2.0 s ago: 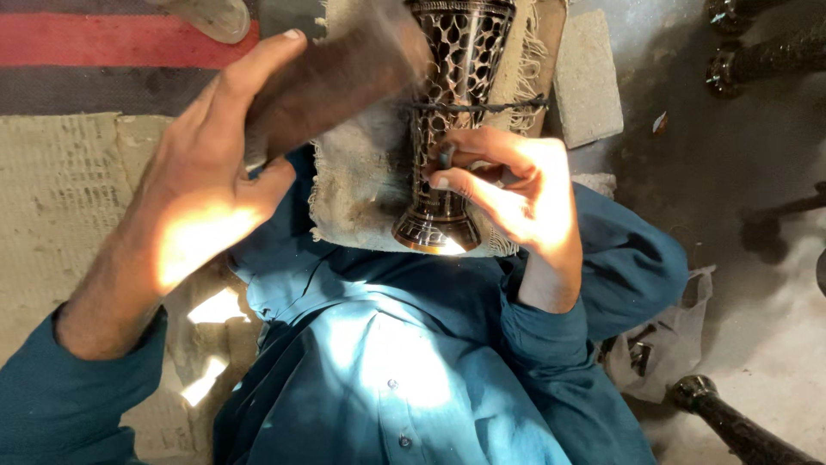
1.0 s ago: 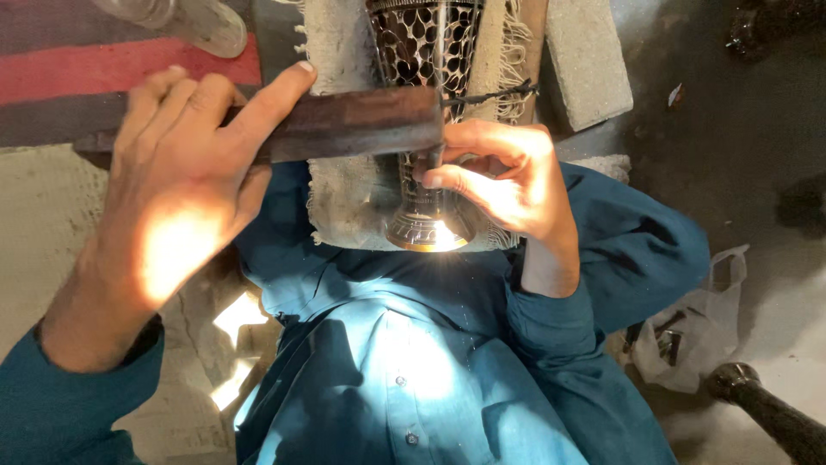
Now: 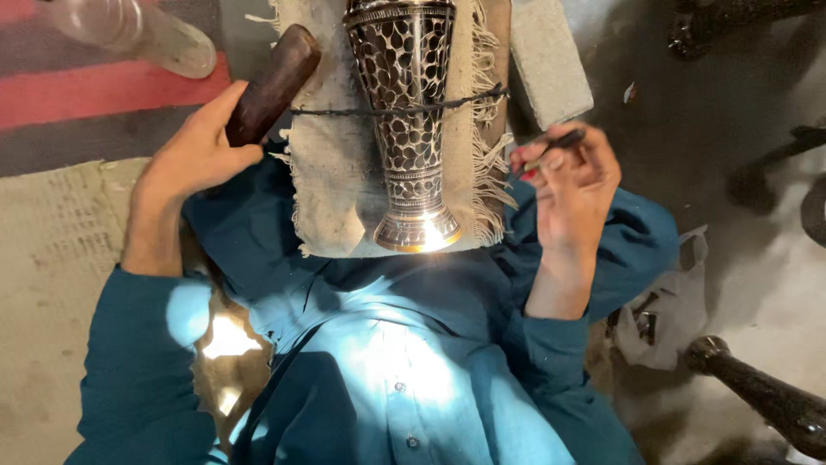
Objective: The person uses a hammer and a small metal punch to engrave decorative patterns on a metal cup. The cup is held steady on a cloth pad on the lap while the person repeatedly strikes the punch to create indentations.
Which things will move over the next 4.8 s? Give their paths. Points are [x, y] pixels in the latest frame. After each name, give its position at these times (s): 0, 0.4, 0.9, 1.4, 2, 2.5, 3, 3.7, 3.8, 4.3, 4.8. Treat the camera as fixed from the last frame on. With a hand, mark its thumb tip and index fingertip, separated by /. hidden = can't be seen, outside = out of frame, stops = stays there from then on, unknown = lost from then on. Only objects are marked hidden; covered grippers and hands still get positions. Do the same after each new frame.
dark wooden mallet stick: [252, 114] [245, 114] [245, 114] [245, 114] [286, 179] [290, 178] [293, 173] [284, 168] [289, 178] [286, 167] [294, 166]
small metal punch: [547, 151] [523, 200] [502, 206] [322, 165] [297, 157] stops
engraved metal cup: [407, 106] [396, 109] [394, 111] [389, 99] stops
left hand: [260, 148]/[251, 70] [447, 278]/[466, 254] [406, 266]/[419, 267] [212, 156]/[167, 98] [237, 225]/[214, 171] [235, 215]/[213, 170] [240, 204]/[195, 139] [233, 209]/[181, 140] [242, 205]/[204, 142] [237, 207]/[182, 142] [240, 206]/[203, 140]
right hand: [553, 155]/[554, 137] [528, 197]/[538, 180] [505, 205]/[519, 177] [327, 185]/[320, 153] [298, 170]/[292, 140] [299, 169]/[295, 138] [303, 169]/[299, 137] [299, 171]/[293, 139] [300, 173]/[293, 139] [302, 169]/[296, 137] [303, 171]/[297, 144]

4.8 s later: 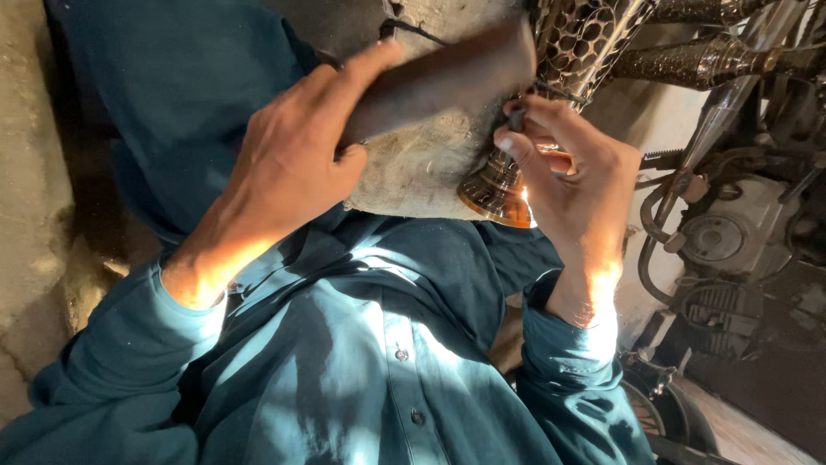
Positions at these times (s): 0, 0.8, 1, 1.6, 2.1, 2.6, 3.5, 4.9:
dark wooden mallet stick: [394, 101] [396, 93] [394, 88] [386, 108] [396, 87] [407, 104] [403, 112] [423, 116]
small metal punch: [515, 121] [512, 127] [515, 125] [521, 133] [530, 131] [536, 133] [555, 141] [590, 151]
left hand: [355, 142]/[388, 47] [349, 134]/[384, 57] [346, 134]/[380, 49] [361, 130]/[402, 56] [362, 130]/[417, 56] [371, 134]/[424, 61] [396, 139]/[465, 58] [428, 160]/[542, 74]
right hand: [508, 134]/[513, 102] [504, 139]/[517, 102] [509, 137]/[516, 102] [517, 141]/[524, 100] [526, 143]/[534, 105] [535, 141]/[546, 104] [551, 147]/[565, 114] [581, 165]/[598, 130]

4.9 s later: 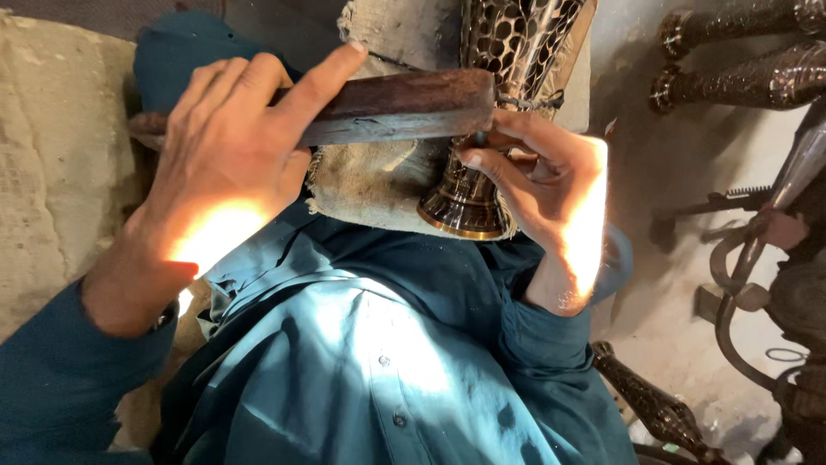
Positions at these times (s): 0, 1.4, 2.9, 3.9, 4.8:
dark wooden mallet stick: [320, 111] [393, 104] [426, 112] [314, 25] [270, 50]
small metal punch: [478, 139] [520, 146] [541, 157] [653, 176] [592, 230]
left hand: [301, 145]/[347, 49] [353, 162]/[416, 47] [391, 147]/[505, 77] [310, 95]/outside [495, 265]/[495, 259]
right hand: [469, 155]/[482, 117] [511, 164]/[519, 129] [534, 175]/[540, 144] [662, 182]/[657, 167] [603, 230]/[621, 207]

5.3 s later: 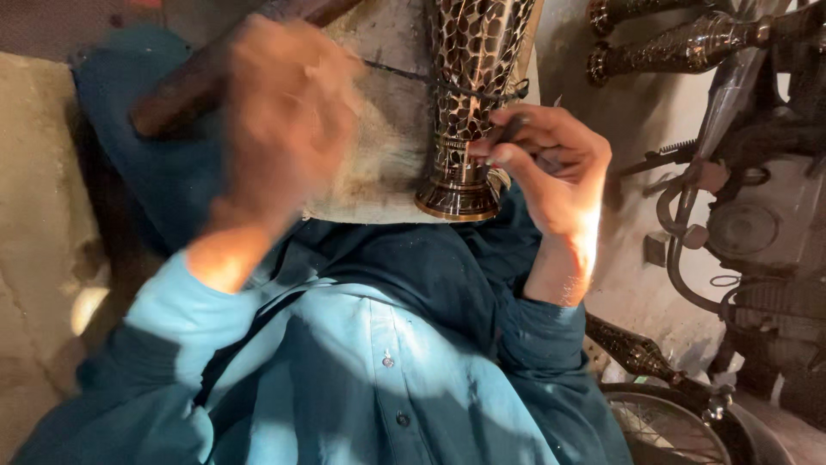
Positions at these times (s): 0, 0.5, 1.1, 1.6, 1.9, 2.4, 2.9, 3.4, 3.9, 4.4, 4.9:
dark wooden mallet stick: [245, 58] [286, 91] [322, 135] [295, 132] [316, 111] [330, 107] [321, 123] [330, 119] [369, 104] [395, 93] [391, 117]
small metal punch: [503, 137] [449, 125] [445, 124] [442, 131] [447, 122] [458, 122] [468, 133] [479, 130] [489, 125] [500, 129] [508, 133]
left hand: [345, 91]/[339, 61] [289, 166]/[262, 96] [303, 182]/[302, 96] [293, 160]/[305, 69] [290, 149]/[303, 63] [291, 150]/[313, 55] [307, 155]/[342, 61] [305, 142]/[366, 67] [321, 142]/[382, 61] [346, 143]/[428, 65] [377, 158]/[446, 46]
right hand: [498, 146]/[506, 117] [448, 137]/[445, 107] [446, 135]/[441, 101] [440, 140]/[436, 104] [449, 136]/[444, 100] [458, 138]/[456, 105] [466, 144]/[470, 114] [475, 145]/[482, 110] [484, 145]/[494, 107] [495, 145]/[504, 109] [507, 147]/[510, 109]

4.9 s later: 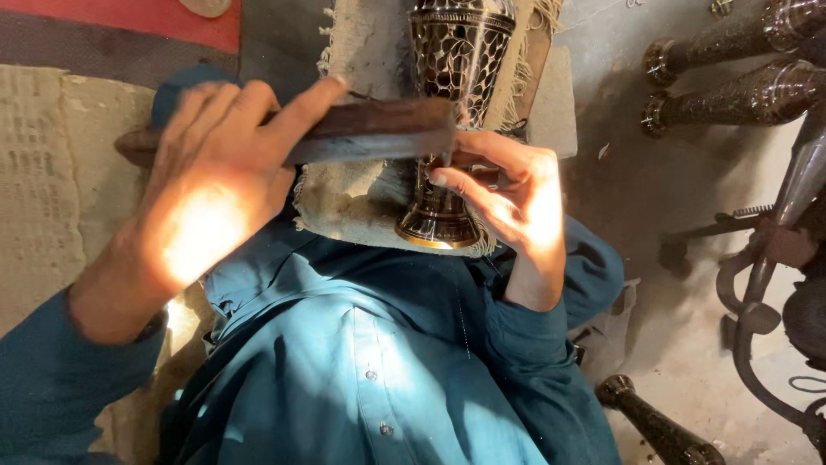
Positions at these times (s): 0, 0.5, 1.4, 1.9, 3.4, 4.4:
dark wooden mallet stick: [294, 132] [303, 130] [332, 110] [317, 108] [216, 165] [244, 136]
small metal punch: [443, 160] [458, 159] [476, 156] [503, 149] [445, 153] [374, 135]
left hand: [286, 170]/[324, 66] [295, 156]/[351, 74] [326, 146]/[400, 58] [306, 146]/[372, 62] [413, 261]/[416, 262] [238, 180]/[241, 115]
right hand: [439, 174]/[446, 137] [457, 174]/[455, 141] [472, 174]/[470, 147] [507, 152]/[515, 133] [447, 143]/[454, 124] [377, 145]/[371, 118]

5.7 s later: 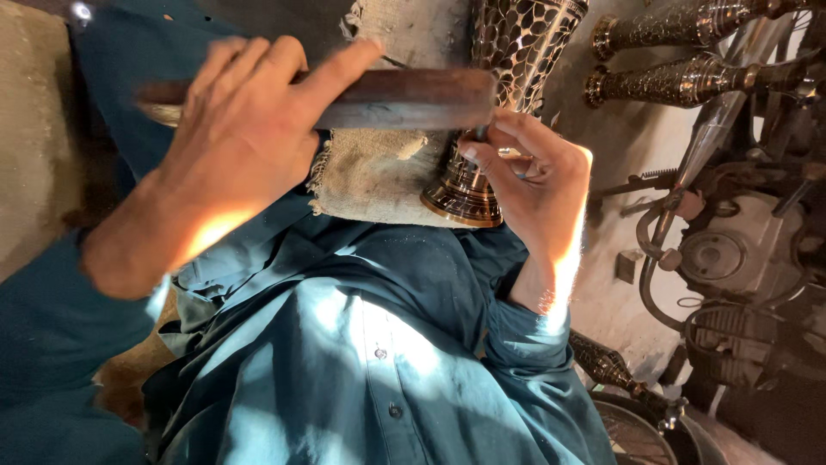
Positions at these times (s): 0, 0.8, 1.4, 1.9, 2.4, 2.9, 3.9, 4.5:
dark wooden mallet stick: [323, 101] [385, 86] [371, 98] [398, 94] [456, 95] [474, 112] [518, 120] [542, 98]
small metal punch: [479, 133] [491, 137] [503, 140] [515, 139] [521, 145] [526, 149] [544, 155] [553, 154]
left hand: [306, 106]/[371, 44] [334, 117]/[393, 32] [331, 103]/[425, 46] [359, 109]/[447, 38] [383, 119]/[472, 41] [404, 145]/[493, 60] [443, 128]/[564, 71] [461, 129]/[559, 58]
right hand: [476, 141]/[479, 112] [487, 147]/[499, 116] [497, 154]/[508, 125] [504, 157]/[520, 123] [512, 163]/[524, 132] [516, 165]/[529, 133] [537, 168]/[545, 143] [546, 171]/[553, 141]

